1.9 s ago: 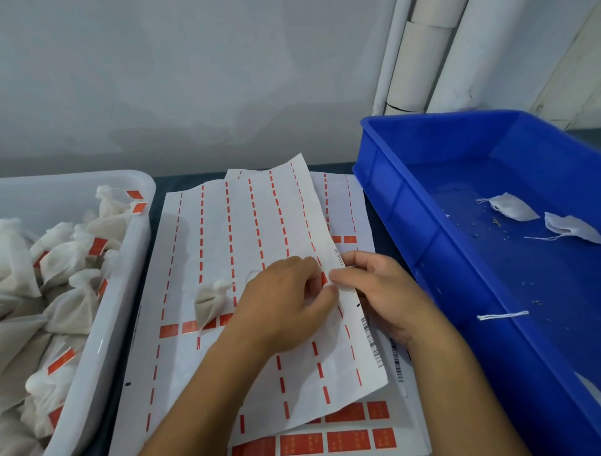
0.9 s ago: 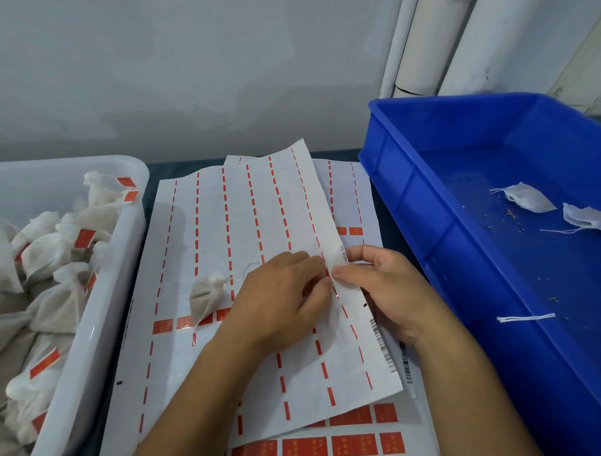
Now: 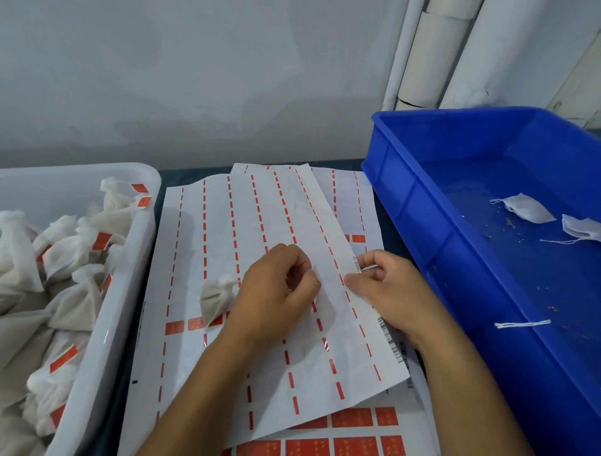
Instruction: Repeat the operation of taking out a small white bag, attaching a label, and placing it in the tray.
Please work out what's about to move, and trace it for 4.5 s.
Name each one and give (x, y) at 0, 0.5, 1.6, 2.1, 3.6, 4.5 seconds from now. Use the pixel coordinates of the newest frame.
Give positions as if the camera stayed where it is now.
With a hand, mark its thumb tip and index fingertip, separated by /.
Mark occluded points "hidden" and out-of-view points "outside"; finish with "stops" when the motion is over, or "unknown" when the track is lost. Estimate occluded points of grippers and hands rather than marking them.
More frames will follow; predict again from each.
white sheet of red labels: (263, 287) (262, 304) stops
small white drawstring bag: (216, 299) hidden hidden (251, 316) (256, 327) (257, 336)
red sticker label: hidden hidden (292, 256) (293, 253) (275, 272) (261, 280)
left hand: (315, 271)/(310, 279) (298, 283)/(292, 282) (256, 278)/(251, 266) (259, 272)/(251, 265) (263, 286)/(269, 268) (263, 283)/(267, 258)
right hand: (345, 274)/(350, 268) (304, 266)/(300, 247) (298, 265)/(298, 260) (299, 263)/(298, 258) (281, 274)/(279, 267) (269, 279)/(278, 261)

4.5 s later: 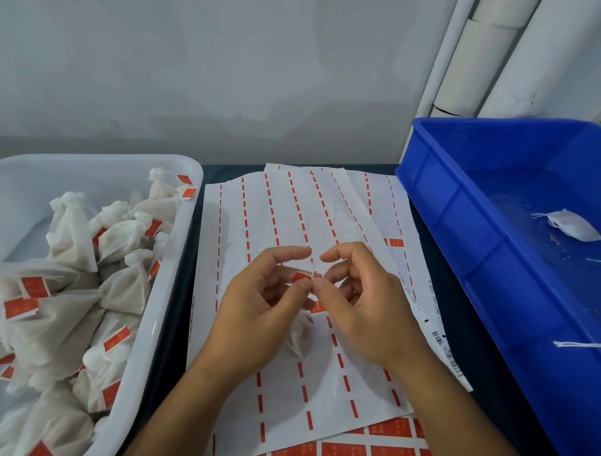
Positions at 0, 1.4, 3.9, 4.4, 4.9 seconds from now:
small white drawstring bag: (300, 334) (280, 298) (29, 320) stops
red sticker label: (303, 277) (312, 263) (99, 295) stops
left hand: (305, 281)/(311, 256) (315, 277)/(309, 264) (292, 274)/(278, 250) (307, 301)/(280, 256) (305, 296)/(281, 255)
right hand: (313, 277)/(323, 259) (324, 262)/(323, 258) (183, 108)/(175, 102) (489, 204)/(496, 202) (479, 212)/(473, 225)

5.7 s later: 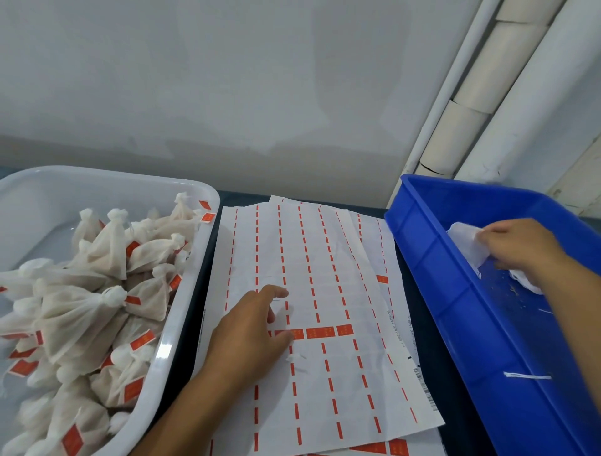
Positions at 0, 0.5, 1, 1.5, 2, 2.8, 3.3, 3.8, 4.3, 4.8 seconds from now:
small white drawstring bag: (469, 246) (345, 185) (281, 293) (294, 315) (301, 320) (287, 298) (279, 285) (282, 295) (271, 281) (293, 306)
left hand: (301, 325)/(286, 284) (281, 271)/(273, 262) (275, 272)/(271, 266) (302, 295)/(281, 258) (311, 300)/(304, 278) (303, 290)/(321, 310) (277, 287)/(296, 307) (290, 297)/(309, 306) (263, 293)/(268, 317) (318, 321)/(302, 348)
right hand: (494, 235)/(490, 247) (364, 159)/(364, 164) (294, 272)/(290, 276) (301, 286)/(298, 282) (315, 274)/(308, 275) (341, 265)/(330, 264) (284, 310)/(277, 314) (281, 313)/(273, 319) (305, 291)/(301, 297) (298, 302)/(294, 301)

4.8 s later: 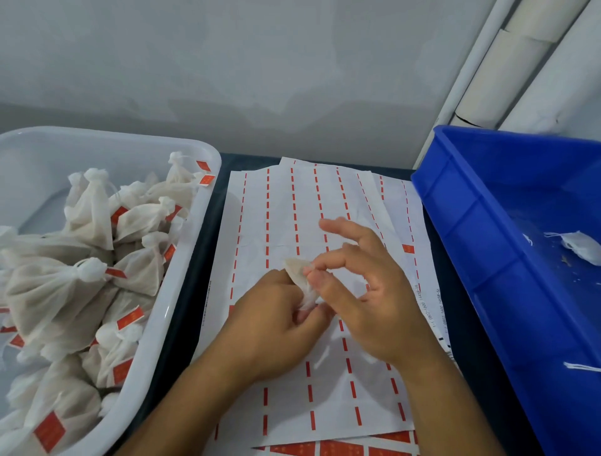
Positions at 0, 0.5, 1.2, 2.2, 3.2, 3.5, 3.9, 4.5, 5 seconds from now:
small white drawstring bag: (302, 280) (319, 305) (295, 296) (327, 285) (323, 283) (322, 287) (321, 288) (307, 285) (308, 284)
left hand: (332, 298)/(314, 327) (317, 282)/(316, 319) (291, 260)/(312, 286) (318, 267)/(327, 267) (308, 258)/(314, 266) (309, 260)/(306, 270) (303, 269)/(306, 271) (299, 258)/(303, 264) (264, 238)/(278, 248)
right hand: (308, 276)/(303, 275) (318, 271)/(306, 261) (307, 301)/(294, 274) (325, 256)/(315, 256) (327, 245)/(305, 255) (323, 248)/(300, 256) (319, 248)/(299, 259) (319, 254)/(307, 263) (280, 280)/(292, 255)

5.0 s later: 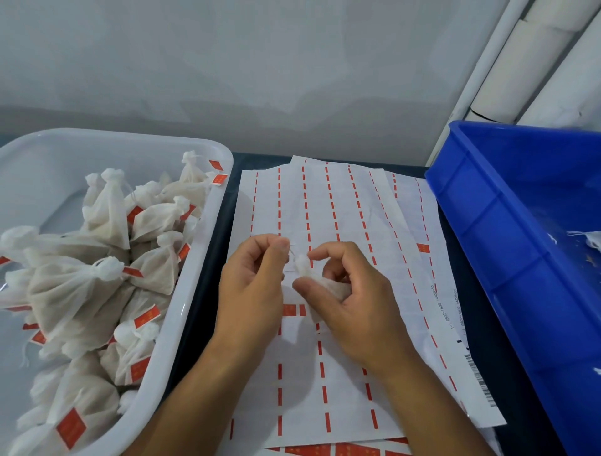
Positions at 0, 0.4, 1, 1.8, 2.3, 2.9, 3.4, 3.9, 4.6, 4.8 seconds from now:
white sheet of red labels: (322, 299) (322, 299) (322, 299) (328, 298) (319, 292) (319, 277) (315, 277) (315, 283) (316, 281) (322, 284)
small white drawstring bag: (324, 284) (323, 286) (292, 276) (285, 289) stops
red sticker label: hidden hidden (398, 311) (398, 311) (398, 311) (398, 311) (398, 311) (382, 306) hidden hidden
left hand: (278, 237)/(292, 247) (277, 235)/(288, 242) (261, 226)/(266, 231) (382, 302)/(362, 286) (387, 327)/(362, 313) (373, 309)/(360, 286) (369, 306)/(356, 293) (361, 300)/(356, 301) (353, 289)/(348, 297) (346, 282)/(344, 290)
right hand: (295, 279)/(307, 254) (293, 285)/(302, 268) (391, 253)/(403, 240) (395, 266)/(388, 266) (387, 270)/(381, 257) (370, 283)/(381, 258) (370, 278)/(375, 262) (368, 284)/(370, 266) (381, 276)/(384, 263) (388, 279)/(404, 263)

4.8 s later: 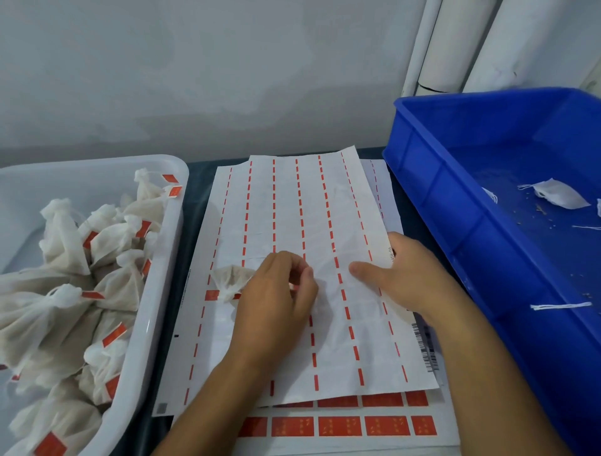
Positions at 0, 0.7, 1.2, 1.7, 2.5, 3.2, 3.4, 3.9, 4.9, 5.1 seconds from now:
white sheet of red labels: (293, 275) (281, 278) stops
small white drawstring bag: (231, 280) (231, 280) (231, 280) hidden hidden (278, 307) (281, 308) (277, 305) (250, 286) (248, 285)
red sticker label: hidden (250, 245) (280, 235) (309, 221) (302, 218) (271, 261) (269, 266) (264, 262) (260, 241) (259, 236)
left hand: (310, 269)/(308, 276) (275, 256)/(276, 246) (247, 282)/(263, 264) (314, 295)/(314, 257) (286, 262)/(280, 260) (296, 278)/(301, 249) (297, 274)/(302, 248) (290, 264)/(276, 219) (292, 256)/(285, 247) (285, 259)/(280, 247)
right hand: (351, 259)/(365, 241) (284, 239)/(291, 248) (306, 244)/(310, 244) (328, 229)/(331, 227) (321, 229)/(327, 216) (303, 259)/(301, 248) (299, 264)/(309, 258) (295, 258)/(299, 241) (300, 241)/(309, 234) (299, 244)/(306, 236)

